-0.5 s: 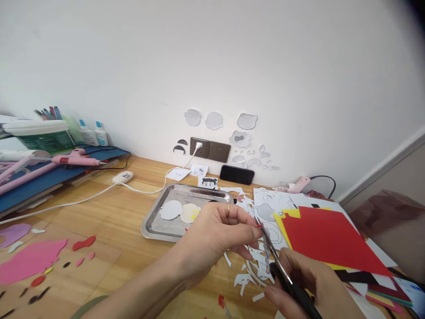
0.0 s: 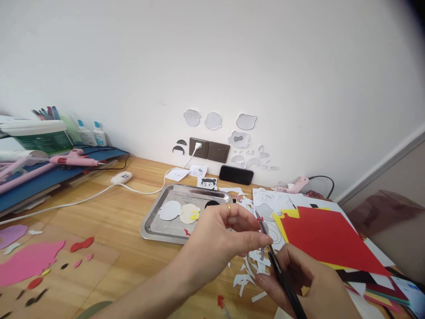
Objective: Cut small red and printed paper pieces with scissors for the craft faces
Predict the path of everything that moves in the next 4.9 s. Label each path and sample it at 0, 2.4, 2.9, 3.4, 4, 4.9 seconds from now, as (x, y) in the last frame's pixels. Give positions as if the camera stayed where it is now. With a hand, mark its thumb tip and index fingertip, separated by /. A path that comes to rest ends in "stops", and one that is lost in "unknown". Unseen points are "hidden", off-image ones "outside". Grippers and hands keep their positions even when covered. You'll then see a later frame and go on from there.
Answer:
black-handled scissors: (276, 264) hidden hidden (287, 258) (307, 273) (311, 272)
thin red strip: (262, 222) (259, 232) (258, 236) (259, 236) (273, 290) (278, 276)
small printed paper template strip: hidden (259, 254) (255, 250) (251, 248) (263, 297) hidden
left hand: (275, 243)/(261, 232) (259, 241)/(261, 244) (259, 236)/(258, 235) (260, 238)/(260, 240) (273, 289)/(275, 277) (284, 288)/(276, 273)

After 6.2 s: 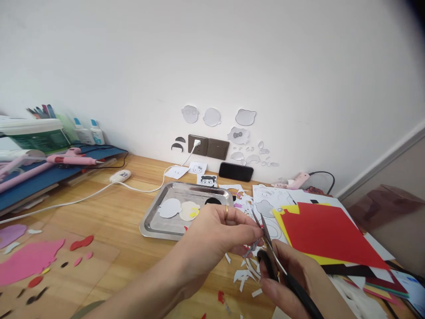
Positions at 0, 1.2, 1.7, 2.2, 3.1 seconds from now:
black-handled scissors: (272, 258) (275, 262) (276, 266) (284, 266) (300, 266)
thin red strip: (260, 228) (260, 232) (256, 245) (248, 247) (266, 275)
left hand: (265, 232)/(263, 239) (264, 232)/(263, 238) (258, 240)/(261, 242) (255, 241)/(255, 243) (261, 280)/(264, 267)
right hand: (261, 281)/(267, 278) (263, 283)/(274, 287) (265, 283)/(277, 292) unknown

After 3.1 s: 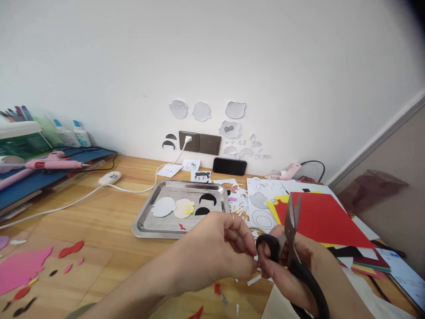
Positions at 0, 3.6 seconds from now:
black-handled scissors: (290, 253) (268, 251)
thin red strip: (257, 265) (236, 208)
left hand: (252, 270)/(255, 257) (254, 215)/(255, 224)
right hand: (254, 255)/(256, 256) (250, 269)/(257, 273)

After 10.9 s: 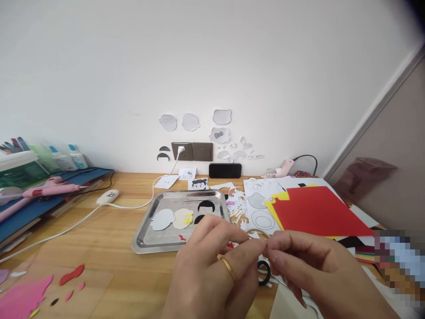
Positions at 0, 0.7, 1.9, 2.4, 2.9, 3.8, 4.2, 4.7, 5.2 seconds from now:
thin red strip: hidden hidden (265, 254) (261, 255) (262, 258) (262, 253) (265, 250) (267, 245) (267, 241)
small printed paper template strip: hidden hidden hidden hidden hidden (277, 249) (282, 243) (291, 230) (280, 203)
left hand: (244, 255)/(274, 250) (254, 251)/(281, 252) (251, 266)/(268, 263) (246, 262)/(265, 270) (245, 258)/(256, 279) (250, 256)/(254, 267) (254, 254)/(250, 266) (252, 255)/(248, 264) (252, 244)/(251, 258)

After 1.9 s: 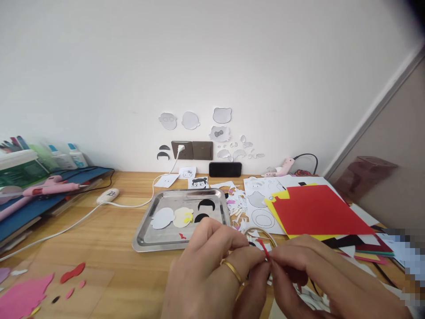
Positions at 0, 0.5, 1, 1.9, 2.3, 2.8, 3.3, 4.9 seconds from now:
thin red strip: (266, 253) (262, 253) (262, 256) (263, 251) (265, 248) (268, 244) (268, 240) (175, 228)
small printed paper template strip: hidden hidden hidden (278, 248) (283, 241) (292, 228) (280, 201) hidden
left hand: (252, 264)/(269, 261) (247, 260)/(266, 268) (246, 257)/(257, 277) (251, 255)/(255, 265) (255, 252)/(251, 264) (252, 253)/(249, 262) (253, 243)/(251, 256) (170, 225)/(171, 221)

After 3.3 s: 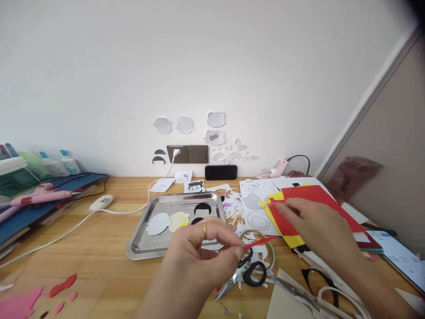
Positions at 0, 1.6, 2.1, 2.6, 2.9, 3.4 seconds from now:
thin red strip: (259, 242) (170, 234) (168, 237) (173, 243) stops
small printed paper template strip: (273, 203) hidden hidden (264, 230) (258, 241) hidden
left hand: (244, 245)/(242, 259) (165, 230)/(167, 227) (163, 235)/(165, 231) (160, 228)/(161, 221) (172, 226)/(170, 230) outside

